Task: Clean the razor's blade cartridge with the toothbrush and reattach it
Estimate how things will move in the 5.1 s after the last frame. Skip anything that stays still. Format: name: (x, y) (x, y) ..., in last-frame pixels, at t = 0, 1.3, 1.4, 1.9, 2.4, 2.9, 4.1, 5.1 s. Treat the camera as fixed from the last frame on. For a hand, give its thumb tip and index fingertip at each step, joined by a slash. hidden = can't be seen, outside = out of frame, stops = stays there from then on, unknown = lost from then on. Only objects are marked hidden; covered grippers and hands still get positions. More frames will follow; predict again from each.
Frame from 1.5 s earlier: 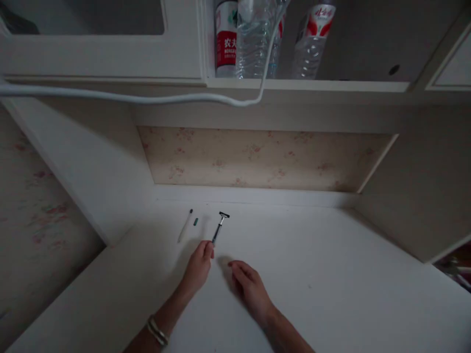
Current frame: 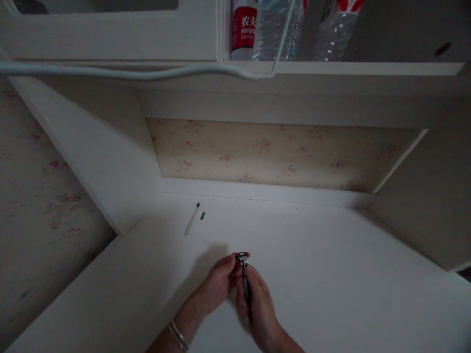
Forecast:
black and silver razor handle: (247, 290) (255, 267) (256, 261) (255, 222) (251, 222) stops
green and black blade cartridge: (241, 255) (230, 245) (229, 245) (235, 249) (236, 250) (233, 248) (235, 257) (226, 246)
left hand: (235, 256)/(246, 253) (224, 245)/(236, 246) (224, 246)/(235, 246) (231, 253)/(239, 250) (232, 253)/(238, 249) (231, 250)/(235, 246) (226, 249)/(232, 253) (218, 245)/(222, 244)
right hand: (247, 265)/(241, 279) (254, 255)/(248, 258) (253, 252)/(248, 250) (254, 225)/(253, 226) (251, 219)/(253, 223) (252, 217)/(250, 219) (237, 253)/(238, 261) (235, 244)/(234, 253)

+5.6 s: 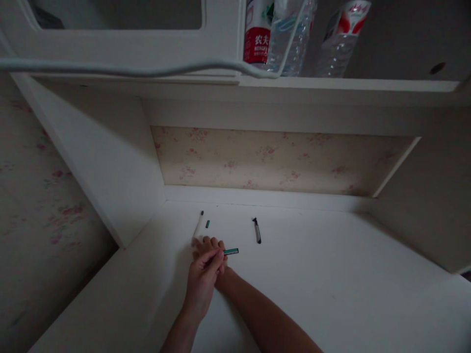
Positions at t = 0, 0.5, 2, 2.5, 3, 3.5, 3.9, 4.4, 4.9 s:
white toothbrush with dark bristles: (197, 227) hidden (248, 270) (245, 271) (244, 273) (238, 278) (237, 278) (238, 277) (246, 271)

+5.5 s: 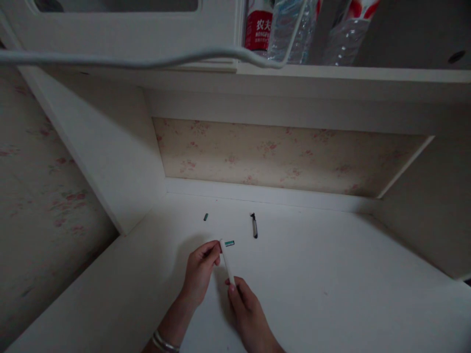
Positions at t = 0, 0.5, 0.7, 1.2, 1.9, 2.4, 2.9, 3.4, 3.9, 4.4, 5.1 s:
white toothbrush with dark bristles: (228, 267) (236, 262) (228, 267) (232, 265) (232, 265) (229, 266) (238, 262) (229, 268) (238, 263) (228, 269) (228, 269)

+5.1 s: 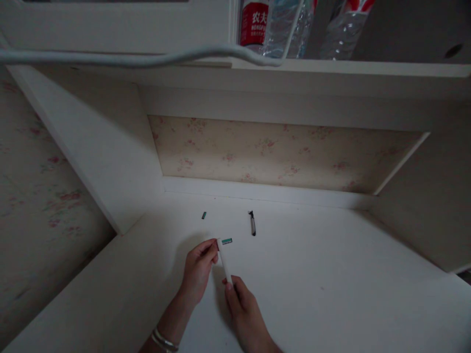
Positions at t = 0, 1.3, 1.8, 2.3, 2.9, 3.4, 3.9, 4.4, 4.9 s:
green and black blade cartridge: (225, 241) (223, 240) (223, 239) (225, 241) (227, 243) (232, 248) (235, 250) (234, 249) (255, 237)
white toothbrush with dark bristles: (226, 267) (235, 262) (248, 253) (290, 233) (305, 232) stops
left hand: (219, 245)/(221, 242) (217, 244)/(219, 241) (216, 244)/(218, 242) (217, 244)/(219, 242) (220, 246)/(223, 243) (225, 249)/(228, 248) stops
right hand: (229, 280)/(222, 284) (237, 276)/(229, 278) (253, 264)/(249, 255) (296, 239)/(294, 232) (308, 236)/(305, 234) (308, 237)/(306, 238) (284, 232)/(280, 231) (241, 254)/(235, 247) (261, 241)/(259, 239)

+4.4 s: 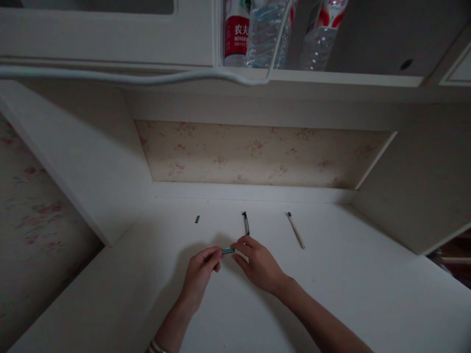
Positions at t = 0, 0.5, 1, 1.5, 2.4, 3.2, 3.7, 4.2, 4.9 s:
black and silver razor handle: (246, 224) (246, 224) (246, 224) (246, 224) (246, 224) (246, 223) (246, 219) (250, 261) (248, 280)
green and black blade cartridge: (228, 251) (249, 238) (305, 224) stops
green and black blade cartridge: (197, 220) (197, 220) (197, 220) (197, 220) (197, 220) (196, 219) (202, 225) (214, 241) (230, 252)
left hand: (222, 251)/(225, 250) (221, 250)/(224, 249) (222, 251)/(225, 251) (222, 250)/(225, 252) (195, 222)/(195, 215) (200, 224)/(200, 220) (199, 229)/(209, 226) (208, 242)/(221, 239) (223, 251)/(236, 250)
right hand: (236, 255)/(229, 249) (255, 241)/(252, 240) (305, 228)/(306, 228) (303, 229)/(305, 230) (261, 230)/(258, 233) (249, 224)/(250, 219) (247, 222)/(246, 223) (250, 246)/(241, 250) (247, 261)/(240, 272)

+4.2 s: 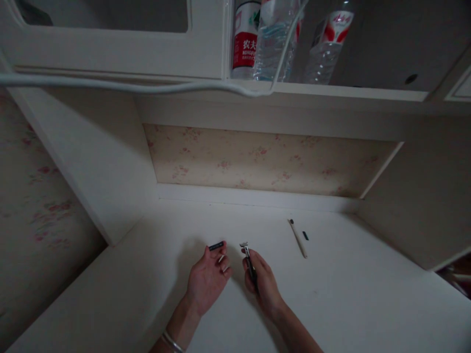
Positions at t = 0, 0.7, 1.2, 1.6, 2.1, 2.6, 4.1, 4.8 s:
black and silver razor handle: (251, 269) (249, 288) (248, 292) (247, 293) stops
green and black blade cartridge: (216, 246) (232, 259) (237, 261) (238, 261) (238, 264) (238, 265) (236, 269) (239, 264)
left hand: (210, 247)/(222, 244) (224, 256)/(237, 256) (229, 263)/(240, 259) (230, 265)/(239, 258) (231, 267)/(238, 259) (229, 270)/(237, 260) (228, 277)/(234, 261) (232, 265)/(235, 266)
right hand: (251, 253)/(242, 256) (248, 268)/(240, 279) (242, 274)/(237, 287) (241, 275)/(237, 289) (241, 274)/(238, 290) (241, 274)/(238, 290) (240, 281)/(234, 281) (243, 269)/(229, 277)

